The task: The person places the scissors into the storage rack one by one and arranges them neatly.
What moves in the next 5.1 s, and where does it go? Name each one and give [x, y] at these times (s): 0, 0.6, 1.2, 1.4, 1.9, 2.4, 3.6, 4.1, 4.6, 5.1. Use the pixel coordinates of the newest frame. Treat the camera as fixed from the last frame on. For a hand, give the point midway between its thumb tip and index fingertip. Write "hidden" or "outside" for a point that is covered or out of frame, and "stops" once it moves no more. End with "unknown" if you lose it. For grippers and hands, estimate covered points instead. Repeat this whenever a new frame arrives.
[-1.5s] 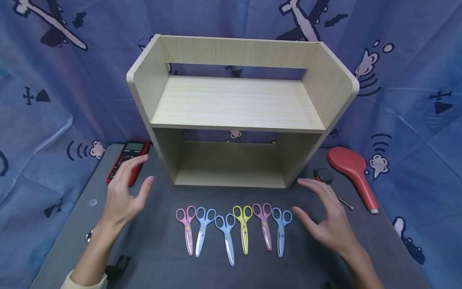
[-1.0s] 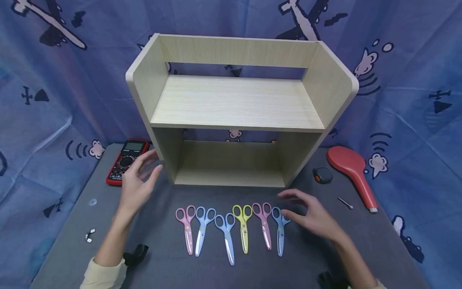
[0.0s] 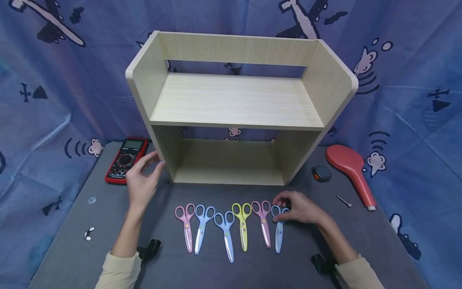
light blue safety scissors: [279, 226] [282, 226] [288, 227] [291, 230] [299, 239] [298, 237] [242, 125] [207, 94] [193, 90] [188, 97]
right hand: [282, 211] [282, 211] [288, 212] [291, 214] [302, 220] [313, 223] [267, 130] [229, 93] [209, 88] [206, 96]

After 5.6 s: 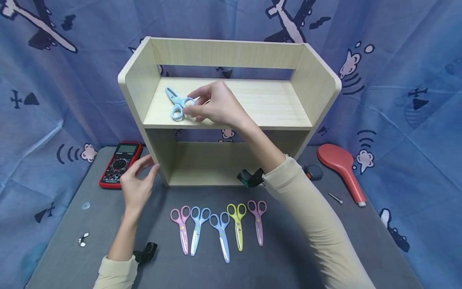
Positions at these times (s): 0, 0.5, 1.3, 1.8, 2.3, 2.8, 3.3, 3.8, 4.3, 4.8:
light blue safety scissors: [177, 101] [168, 105] [158, 106] stops
pink safety scissors: [258, 219] [258, 219] [258, 219] [258, 219] [258, 219] [258, 219] [258, 219] [259, 220] [261, 221] [267, 224]
right hand: [194, 106] [182, 112] [173, 114] [174, 114] [202, 127] [242, 171] [255, 197] [257, 206] [258, 208] [265, 211]

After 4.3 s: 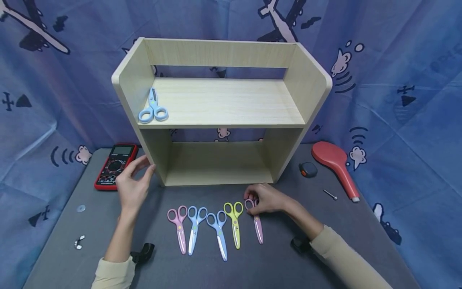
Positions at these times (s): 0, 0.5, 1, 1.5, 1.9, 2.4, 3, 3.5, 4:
pink safety scissors: [257, 218] [263, 222] [274, 229] [266, 223] [249, 198] [228, 151] [199, 99] [187, 97] [184, 102]
right hand: [254, 206] [261, 208] [272, 215] [277, 218] [272, 198] [253, 156] [217, 104] [202, 100] [197, 108]

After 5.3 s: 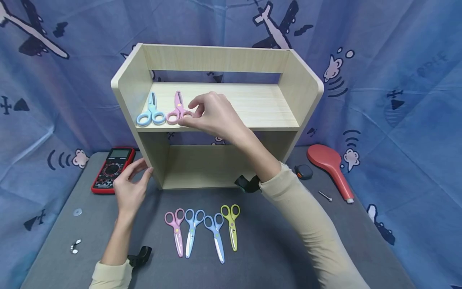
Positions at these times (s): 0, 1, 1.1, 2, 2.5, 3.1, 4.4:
yellow safety scissors: [232, 225] [232, 225] [232, 225] [234, 226] [242, 235] [242, 237] [255, 234]
right hand: [192, 116] [232, 192] [233, 200] [233, 213] [239, 214] [240, 225] [258, 219]

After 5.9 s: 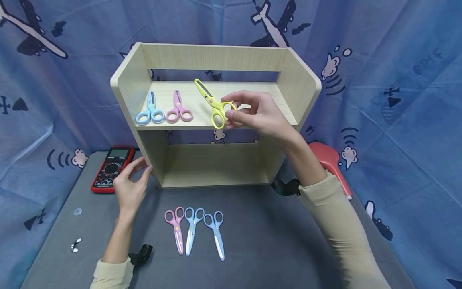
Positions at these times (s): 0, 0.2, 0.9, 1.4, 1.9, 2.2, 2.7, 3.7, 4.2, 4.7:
yellow safety scissors: [213, 102] [211, 99] [205, 105] stops
light blue safety scissors: [217, 231] [217, 231] [217, 231] [217, 231] [217, 231] [217, 231] [217, 231] [218, 233] [227, 235] [235, 236]
right hand: [231, 108] [226, 104] [219, 110] [218, 115] [222, 117] [227, 140] [223, 198] [215, 220] [223, 223] [237, 227]

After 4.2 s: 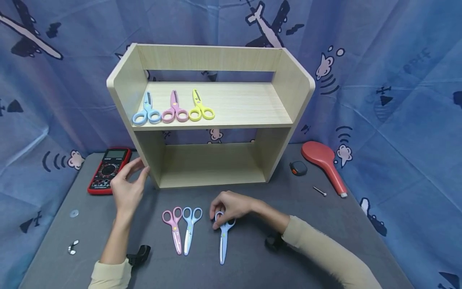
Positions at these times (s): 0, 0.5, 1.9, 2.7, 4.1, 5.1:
light blue safety scissors: [224, 234] [233, 235] [225, 137] [225, 97] [226, 103] [224, 105]
right hand: [221, 222] [234, 226] [251, 125] [247, 91] [242, 108] [238, 112]

